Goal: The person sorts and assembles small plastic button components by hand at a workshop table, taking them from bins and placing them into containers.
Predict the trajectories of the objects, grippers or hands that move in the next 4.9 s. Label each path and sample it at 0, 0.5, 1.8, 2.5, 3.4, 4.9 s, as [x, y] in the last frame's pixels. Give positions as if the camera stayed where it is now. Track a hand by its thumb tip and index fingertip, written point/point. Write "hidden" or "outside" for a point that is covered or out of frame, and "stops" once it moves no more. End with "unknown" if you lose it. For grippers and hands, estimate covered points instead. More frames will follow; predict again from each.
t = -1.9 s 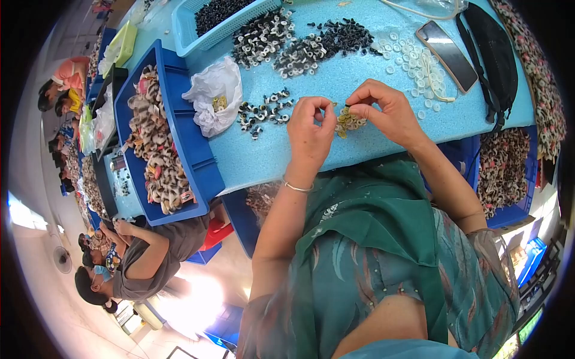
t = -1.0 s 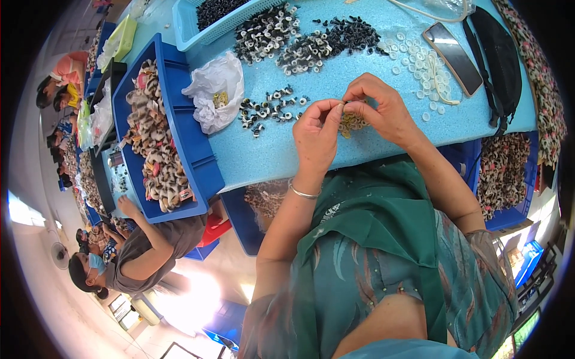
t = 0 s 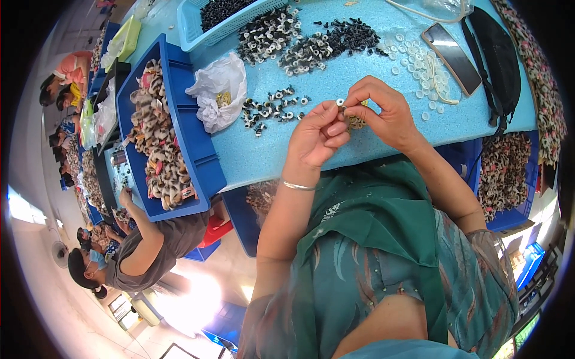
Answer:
black plastic stud: [344, 107] [347, 119] hidden hidden hidden hidden
black stud with white washer: [341, 102] [344, 118] hidden hidden hidden hidden
left hand: [329, 103]/[333, 107] [336, 115]/[339, 116] [355, 93]/[351, 90] [345, 96]/[345, 93] [348, 99]/[345, 97] [339, 100]/[344, 108]
right hand: [350, 108]/[352, 102] [350, 126]/[352, 118] [371, 57]/[371, 49] [361, 100]/[355, 94] [362, 103]/[355, 95] [356, 110]/[359, 105]

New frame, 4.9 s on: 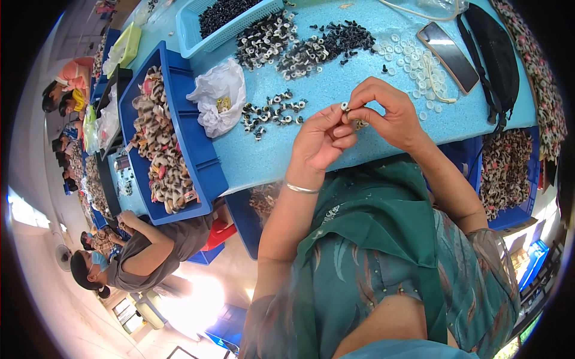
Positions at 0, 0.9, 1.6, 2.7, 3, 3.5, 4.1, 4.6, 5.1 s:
black plastic stud: hidden [344, 63] [360, 96] [357, 103] stops
left hand: [336, 103]/[341, 110] [311, 104]/[308, 105] [347, 106]/[344, 105] [347, 111]/[345, 106] [342, 107]/[339, 105] [342, 105]/[343, 104] [337, 101]/[338, 99] stops
right hand: [353, 112]/[355, 107] [346, 70]/[344, 59] [367, 97]/[364, 92] [365, 105]/[362, 99] [360, 109]/[358, 103] [356, 111]/[349, 100] [360, 108]/[347, 95] stops

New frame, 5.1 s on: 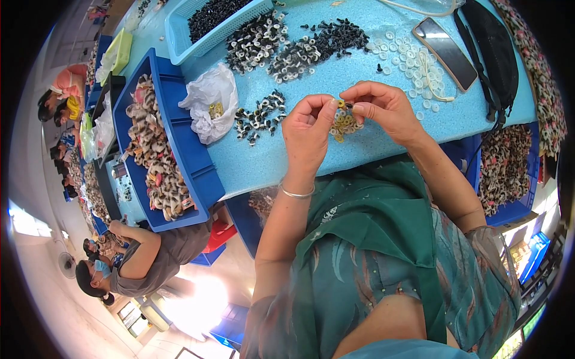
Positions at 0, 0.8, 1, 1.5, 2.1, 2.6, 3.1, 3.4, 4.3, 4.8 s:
gold washer: [341, 103] [322, 104] [320, 108] [325, 107] [337, 112] [333, 115] hidden hidden hidden hidden
black plastic stud: [379, 67] [379, 67] [379, 67] [363, 87] [339, 116] [333, 116] [348, 98] [344, 99] [338, 108] [337, 115]
left hand: [333, 102]/[334, 100] [312, 105]/[314, 104] [312, 105]/[314, 106] [318, 104]/[321, 104] [330, 111]/[331, 109] [331, 116]/[326, 111] [315, 86]/[311, 85] [311, 76]/[307, 74] [341, 118]/[337, 115] [333, 118]/[333, 110]

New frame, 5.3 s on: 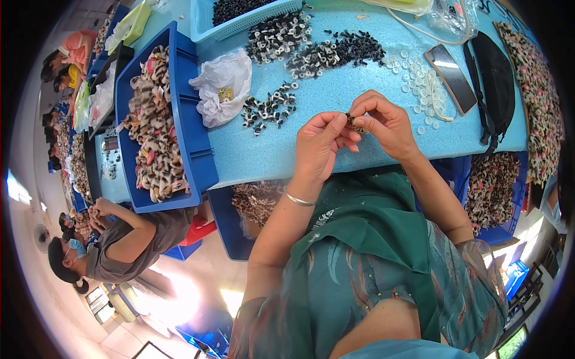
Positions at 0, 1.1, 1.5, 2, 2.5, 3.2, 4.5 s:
black plastic stud: hidden hidden hidden hidden hidden [355, 69] [352, 109]
left hand: [341, 116]/[345, 116] [344, 119]/[345, 116] [340, 118]/[343, 115] [343, 123]/[342, 116] [344, 122]/[339, 111] [341, 113]/[344, 106] [349, 107]/[349, 105]
right hand: [356, 122]/[354, 116] [361, 122]/[358, 118] [356, 125]/[355, 120] [356, 121]/[352, 114] [349, 116]/[348, 113] [363, 74]/[363, 71] [358, 115]/[355, 106]

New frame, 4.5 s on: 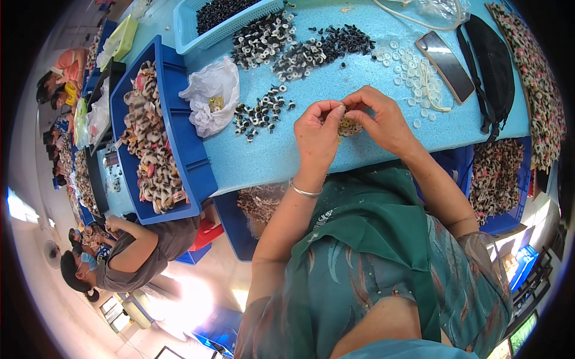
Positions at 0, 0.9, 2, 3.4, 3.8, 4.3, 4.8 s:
black plastic stud: [344, 108] [351, 96] [366, 83] [318, 109] [314, 120] [329, 93] hidden
left hand: [341, 105]/[341, 104] [316, 67]/[296, 52] [356, 94]/[359, 85] [314, 110]/[313, 106] [312, 120]/[311, 117] [318, 132]/[314, 118] [319, 128]/[317, 119]
right hand: [351, 113]/[347, 104] [354, 103]/[356, 97] [371, 89]/[371, 83] [323, 113]/[320, 103] [321, 119]/[318, 110] [334, 95]/[327, 85] [343, 71]/[343, 66]

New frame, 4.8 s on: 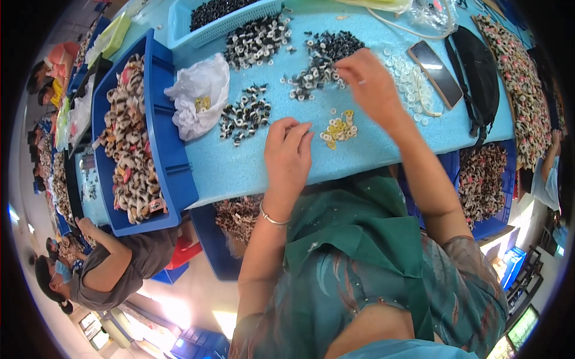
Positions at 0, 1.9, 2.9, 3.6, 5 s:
black stud with white washer: hidden [298, 125] [323, 150] hidden hidden
black plastic stud: hidden [357, 87] [357, 87] [355, 89] [347, 127]
left hand: [309, 135]/[307, 125] [293, 129]/[291, 121] [310, 143]/[312, 149] [282, 117]/[279, 112] [342, 127]/[340, 122]
right hand: [335, 76]/[335, 71] [343, 132]/[342, 125] [332, 152]/[323, 141] [356, 95]/[354, 86] [351, 129]/[348, 119]

